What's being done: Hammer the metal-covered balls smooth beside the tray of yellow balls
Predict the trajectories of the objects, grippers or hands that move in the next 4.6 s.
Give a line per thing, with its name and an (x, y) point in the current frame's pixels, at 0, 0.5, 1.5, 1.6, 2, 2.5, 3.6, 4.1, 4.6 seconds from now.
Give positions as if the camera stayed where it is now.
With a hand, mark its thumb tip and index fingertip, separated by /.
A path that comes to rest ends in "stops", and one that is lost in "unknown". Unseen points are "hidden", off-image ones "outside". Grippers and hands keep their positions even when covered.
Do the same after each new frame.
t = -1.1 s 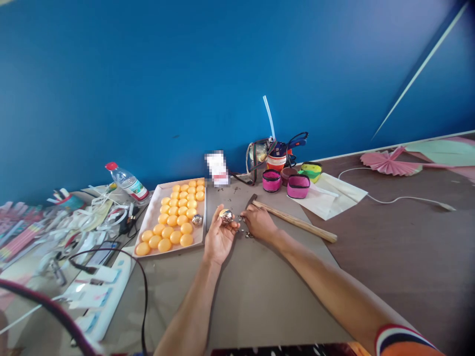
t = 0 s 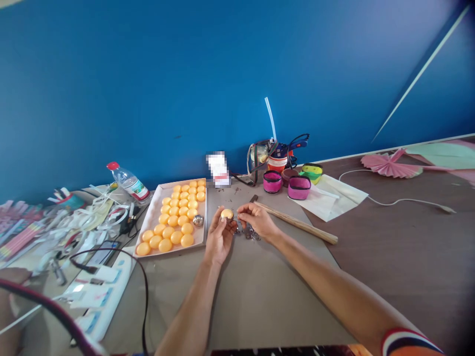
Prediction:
right hand: (239, 215)/(239, 213) (235, 219)/(235, 219) (236, 220)/(236, 221) (236, 220)/(236, 221) (236, 220)/(239, 222) (241, 213)/(240, 214) (250, 220)/(248, 222) (246, 208)/(248, 207) (244, 211)/(244, 208)

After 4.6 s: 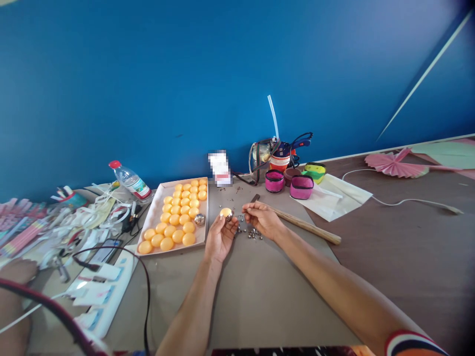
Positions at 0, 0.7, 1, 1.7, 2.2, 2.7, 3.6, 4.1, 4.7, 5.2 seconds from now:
left hand: (224, 216)/(227, 214) (229, 218)/(226, 208) (231, 218)/(227, 209) stops
right hand: (246, 210)/(246, 208) (244, 210)/(246, 213) (243, 210)/(246, 216) (239, 219)/(238, 219) (239, 219)/(239, 220) (239, 219)/(241, 220) (247, 218)/(239, 213) (246, 215)/(243, 217) (246, 212)/(240, 211) (239, 218)/(238, 216)

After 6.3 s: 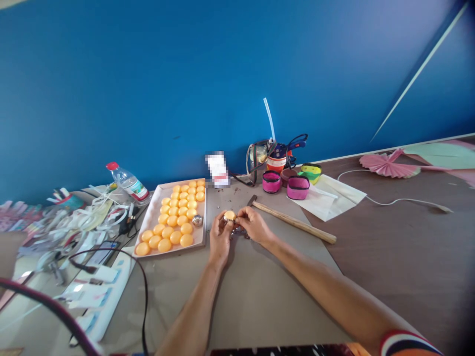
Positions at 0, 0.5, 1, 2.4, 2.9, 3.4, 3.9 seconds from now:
right hand: (237, 219)/(239, 219) (237, 215)/(240, 217) (247, 220)/(243, 218) (235, 219)/(235, 219) (236, 221)/(235, 220) (236, 221)/(238, 220) (247, 215)/(244, 211)

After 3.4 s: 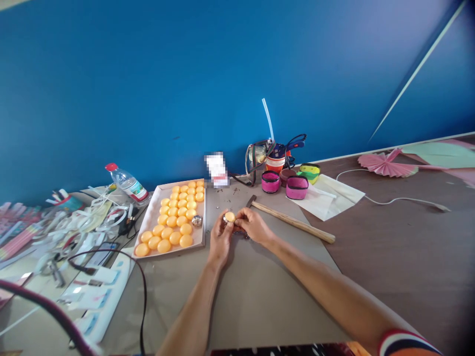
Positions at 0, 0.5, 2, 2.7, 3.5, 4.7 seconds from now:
left hand: (231, 223)/(227, 211) (224, 219)/(226, 213) (219, 218)/(223, 216) (221, 220)/(223, 216) (222, 220)/(225, 216) (225, 222)/(228, 216)
right hand: (236, 221)/(237, 221) (246, 215)/(244, 212) (239, 224)/(238, 230) (236, 216)/(239, 220) (233, 221)/(236, 221) (233, 223)/(238, 221)

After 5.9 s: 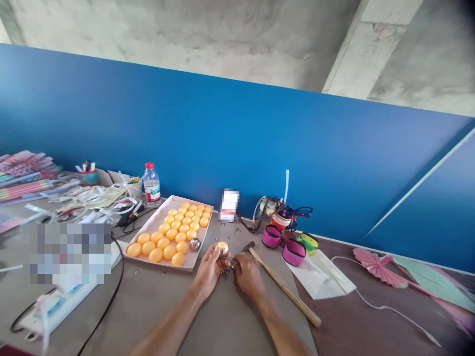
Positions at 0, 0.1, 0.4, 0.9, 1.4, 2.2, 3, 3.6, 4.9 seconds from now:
left hand: (220, 248)/(223, 249) (219, 248)/(222, 249) (220, 248)/(223, 249) (221, 248)/(223, 249) (226, 255)/(225, 243) (225, 251)/(227, 249) (226, 253)/(228, 252) (228, 255)/(228, 253) (218, 246)/(225, 251)
right hand: (239, 265)/(231, 262) (237, 268)/(230, 266) (238, 262)/(232, 265) (240, 265)/(235, 267) (240, 256)/(243, 257) (236, 255)/(236, 258) (234, 257)/(234, 259) (234, 258)/(237, 260) (239, 262)/(234, 265)

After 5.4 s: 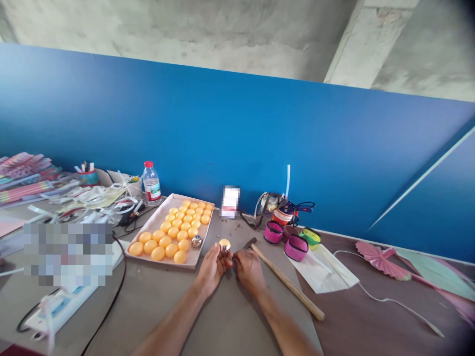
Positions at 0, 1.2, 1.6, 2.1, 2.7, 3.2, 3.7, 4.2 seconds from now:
left hand: (220, 243)/(226, 249) (225, 246)/(230, 250) (225, 247)/(231, 252) (227, 249)/(231, 253) (229, 248)/(234, 255) (217, 241)/(224, 248) (213, 240)/(221, 245) (219, 242)/(225, 247)

